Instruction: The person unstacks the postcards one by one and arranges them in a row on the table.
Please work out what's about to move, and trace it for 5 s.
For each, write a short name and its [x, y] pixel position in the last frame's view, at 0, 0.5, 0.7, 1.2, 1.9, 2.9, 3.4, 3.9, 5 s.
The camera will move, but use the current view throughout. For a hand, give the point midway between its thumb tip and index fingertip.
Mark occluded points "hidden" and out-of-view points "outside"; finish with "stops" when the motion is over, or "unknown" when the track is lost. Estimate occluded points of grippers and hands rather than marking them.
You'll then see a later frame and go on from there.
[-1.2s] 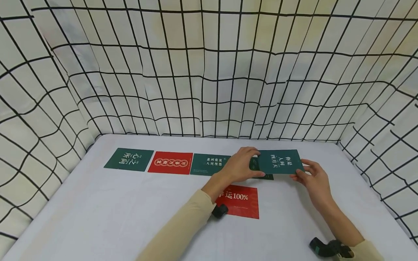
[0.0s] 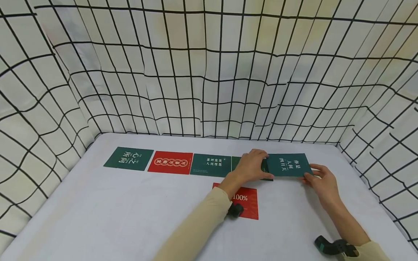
left hand: [262, 165] [265, 167] [266, 167] [266, 168] [265, 167] [256, 170] [245, 174] [235, 178] [224, 196]
right hand: [299, 169] [302, 171] [303, 173] [302, 174] [298, 172] [277, 169] [262, 176] [251, 185] [236, 204]

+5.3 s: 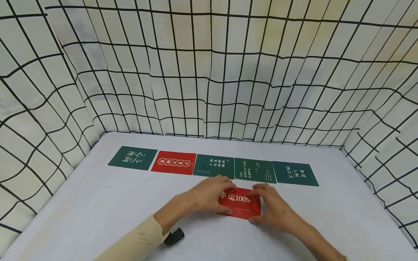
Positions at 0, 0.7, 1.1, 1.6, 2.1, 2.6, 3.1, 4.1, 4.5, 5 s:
red postcard reading 幸运100%: [237, 202] [237, 203] [238, 202] [239, 202] [241, 197] [245, 186] [247, 180] [258, 169] [266, 166] [275, 164]
left hand: [226, 200] [225, 202] [225, 201] [226, 201] [227, 195] [231, 185] [232, 180] [239, 171] [243, 168] [250, 164]
right hand: [240, 207] [241, 205] [240, 204] [242, 200] [244, 193] [254, 180] [256, 178] [270, 167] [277, 165] [284, 162]

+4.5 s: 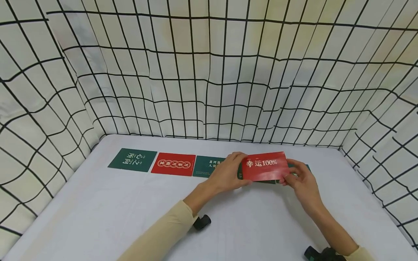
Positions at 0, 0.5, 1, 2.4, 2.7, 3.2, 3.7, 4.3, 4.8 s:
red postcard reading 幸运100%: [265, 167] [273, 165] [279, 165] [296, 162] [299, 161] [305, 162] [315, 163] [325, 166] [332, 168]
left hand: [242, 168] [249, 165] [255, 163] [269, 163] [271, 163] [276, 164] [287, 169] [300, 175] [310, 180]
right hand: [276, 165] [283, 163] [286, 165] [302, 164] [305, 164] [312, 165] [322, 167] [333, 169] [343, 173]

